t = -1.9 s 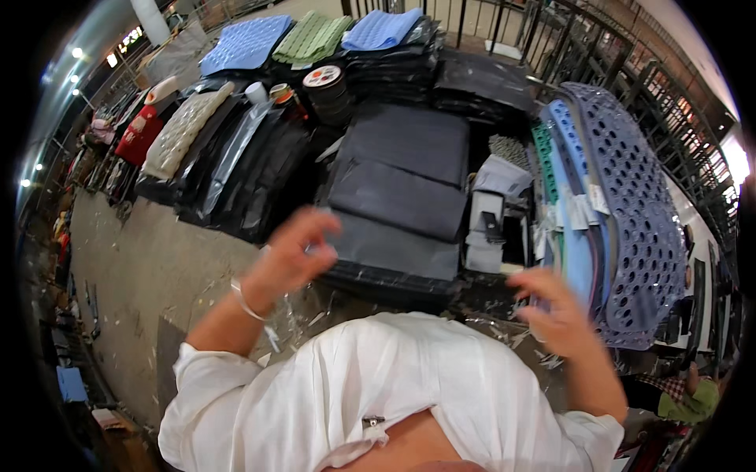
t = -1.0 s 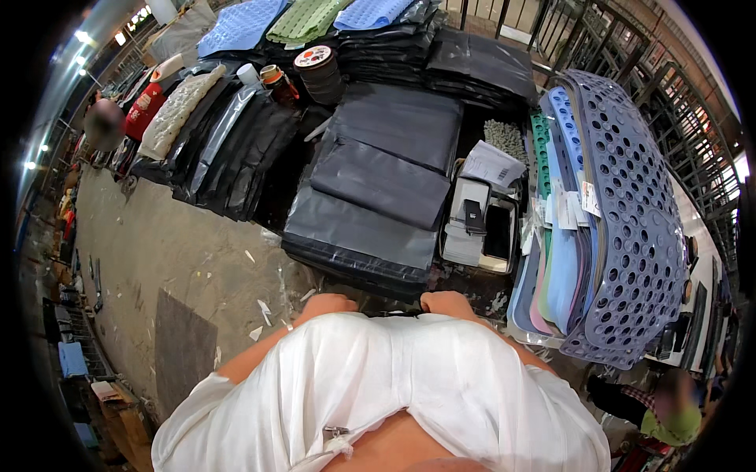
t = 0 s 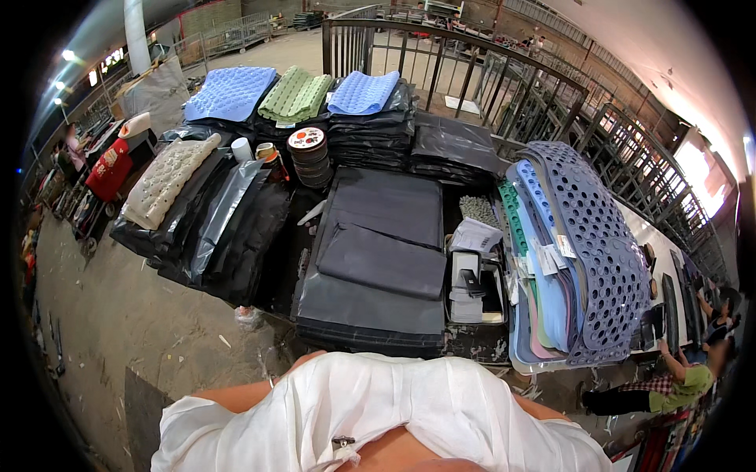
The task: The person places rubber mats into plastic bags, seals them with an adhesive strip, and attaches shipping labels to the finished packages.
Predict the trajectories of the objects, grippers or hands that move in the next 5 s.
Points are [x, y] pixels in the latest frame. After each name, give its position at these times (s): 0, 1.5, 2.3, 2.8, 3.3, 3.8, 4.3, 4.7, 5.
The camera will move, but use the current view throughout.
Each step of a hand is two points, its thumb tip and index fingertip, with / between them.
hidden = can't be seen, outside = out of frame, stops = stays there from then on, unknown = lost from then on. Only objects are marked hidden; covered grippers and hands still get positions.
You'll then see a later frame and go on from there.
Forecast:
purple-gray perforated rubber mat: [600, 242] [600, 242] [600, 242] [600, 242] [600, 242] [600, 242] [602, 254] [594, 227] [600, 224]
purplish-gray plastic mailer bag: [383, 238] [383, 238] [383, 238] [383, 238] [390, 246] [393, 240] [401, 246] [467, 259] [467, 259]
left hand: [325, 361]/[325, 366] [319, 349]/[317, 358] [340, 354]/[335, 360] [383, 369]/[376, 377] [383, 268]/[388, 242] [381, 255]/[388, 245] [384, 333]/[400, 309] [515, 261]/[509, 261] [560, 233]/[549, 225]
right hand: [464, 365]/[460, 371] [465, 382]/[461, 389] [473, 365]/[468, 372] [475, 357]/[474, 361] [467, 359]/[471, 360] [465, 379]/[469, 379] [578, 329]/[600, 313] [629, 291]/[630, 283] [634, 273]/[637, 266]

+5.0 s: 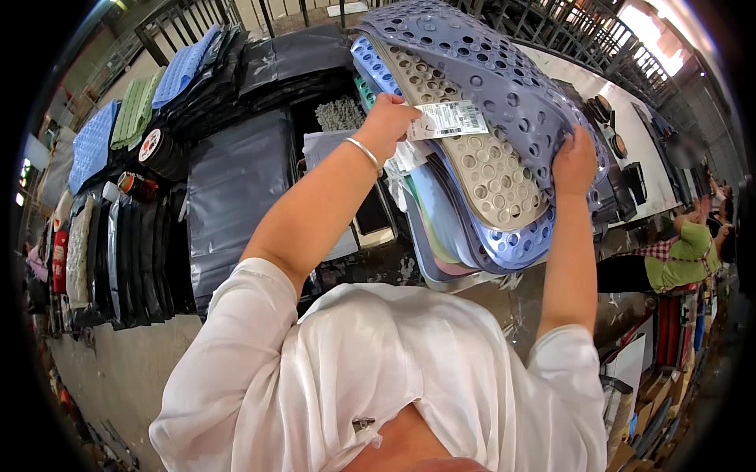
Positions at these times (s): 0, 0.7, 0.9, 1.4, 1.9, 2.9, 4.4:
purple-gray perforated rubber mat: [502, 77] [528, 103] [541, 113] [548, 104] [561, 118] [558, 127] [501, 139]
white shipping label: [448, 119] [402, 234] [395, 266] [384, 255] stops
left hand: [420, 108]/[405, 102] [377, 257]/[387, 251] [377, 283]/[385, 279] [346, 225]/[339, 198] [330, 213]/[329, 208] [318, 216]/[317, 215] [314, 203]/[311, 205]
right hand: [569, 134]/[572, 124] [575, 133]/[581, 121] [573, 133]/[579, 122] [576, 131]/[581, 123] [574, 132]/[579, 124] [574, 130]/[579, 119] [542, 273]/[544, 243]

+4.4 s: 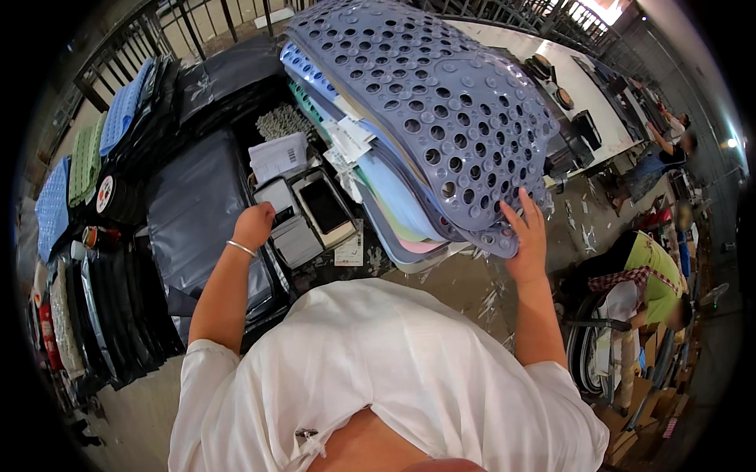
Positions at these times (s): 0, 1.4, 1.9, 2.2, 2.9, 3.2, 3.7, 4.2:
purple-gray perforated rubber mat: [443, 112] [484, 58] [408, 57] [425, 60] [438, 52] [443, 84] [423, 58] [449, 86]
left hand: [272, 212]/[270, 214] [484, 150]/[471, 133] [366, 92]/[364, 106] [348, 98]/[360, 106] [307, 77]/[329, 86] [338, 122]/[357, 128] [275, 20]/[299, 24] [495, 81]/[482, 77]

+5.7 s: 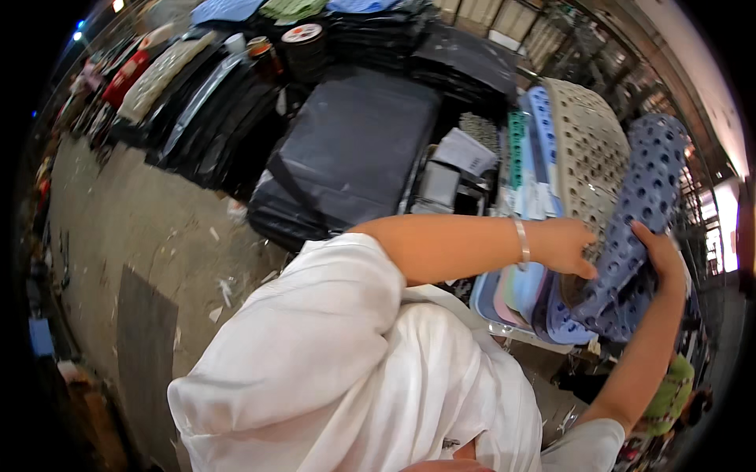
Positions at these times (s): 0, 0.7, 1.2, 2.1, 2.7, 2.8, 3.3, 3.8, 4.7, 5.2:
purple-gray perforated rubber mat: [632, 230] [642, 206] [639, 211] [625, 207] [622, 206] [622, 198] [628, 205] [545, 200] [332, 204] [309, 245]
purplish-gray plastic mailer bag: [352, 151] [328, 154] [318, 139] [338, 137] [357, 156] [354, 155] [313, 99] [180, 83] [182, 105] [182, 105]
dark gray plastic mailer bag: hidden hidden hidden [306, 171] [306, 171] [306, 171] [306, 171] [306, 171] [306, 171] [293, 122]
left hand: [586, 275]/[588, 240] [294, 187]/[271, 172] [282, 182]/[286, 193] [316, 136]/[325, 125] [325, 142]/[334, 125] [324, 146]/[326, 135] [288, 113]/[288, 98] [186, 94]/[185, 89] [311, 195]/[317, 186] [321, 147]/[315, 150]
right hand: [636, 224]/[637, 235] [637, 219]/[652, 225] [637, 227]/[659, 236] [624, 220]/[649, 236] [619, 218]/[646, 234] [622, 218]/[648, 232] [635, 224]/[652, 227] unknown

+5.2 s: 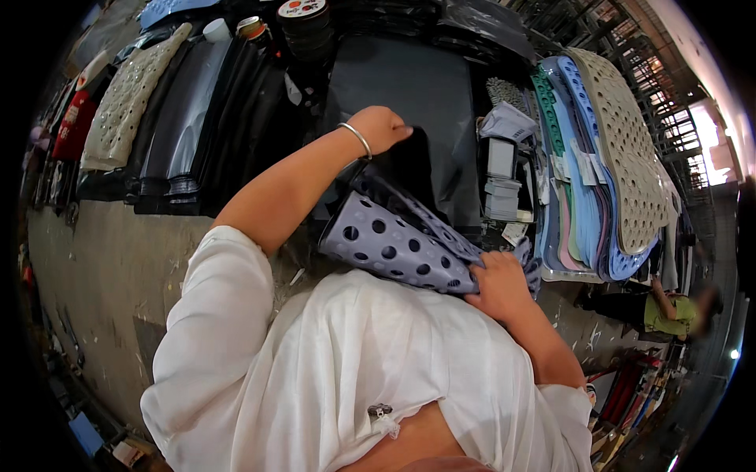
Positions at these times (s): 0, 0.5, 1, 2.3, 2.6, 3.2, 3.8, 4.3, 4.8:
purple-gray perforated rubber mat: [413, 245] [466, 228] [496, 276] outside hidden hidden hidden hidden hidden
dark gray plastic mailer bag: [402, 118] [419, 108] [452, 139] [702, 205] [516, 89] [417, 144] [421, 164] [410, 160] [405, 146]
left hand: [402, 137]/[390, 140] [432, 161]/[440, 156] [439, 274]/[431, 266] outside unknown
right hand: [470, 295]/[478, 272] [479, 268]/[500, 260] [493, 182]/[501, 178] [674, 122]/[664, 121] [629, 13]/[635, 28] [474, 253]/[478, 246] [468, 293]/[472, 291] [481, 247]/[467, 237] [473, 207]/[469, 219]

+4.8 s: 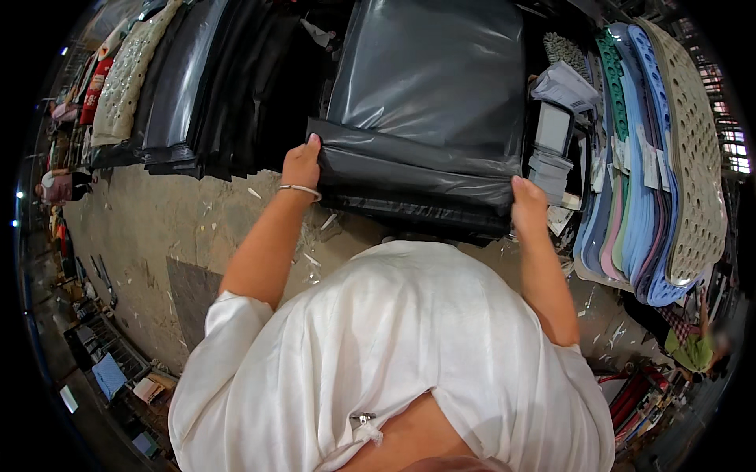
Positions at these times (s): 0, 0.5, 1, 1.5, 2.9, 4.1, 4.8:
dark gray plastic mailer bag: [425, 100] [459, 87] [444, 94] [482, 108] [447, 76] [413, 80] [442, 39]
white shipping label: [559, 219] [559, 219] [559, 219] [555, 216] [493, 221] [428, 129] [515, 36]
left hand: [315, 135]/[321, 158] [362, 117]/[329, 97] [356, 109]/[321, 93] [425, 146]/[422, 101] [468, 202]/[468, 204] [311, 218]/[313, 213] outside
right hand: [512, 180]/[506, 191] [462, 198]/[483, 168] [521, 256]/[537, 232] [545, 228]/[547, 217] [486, 185]/[477, 186] [415, 172]/[428, 135] [540, 230]/[555, 208]

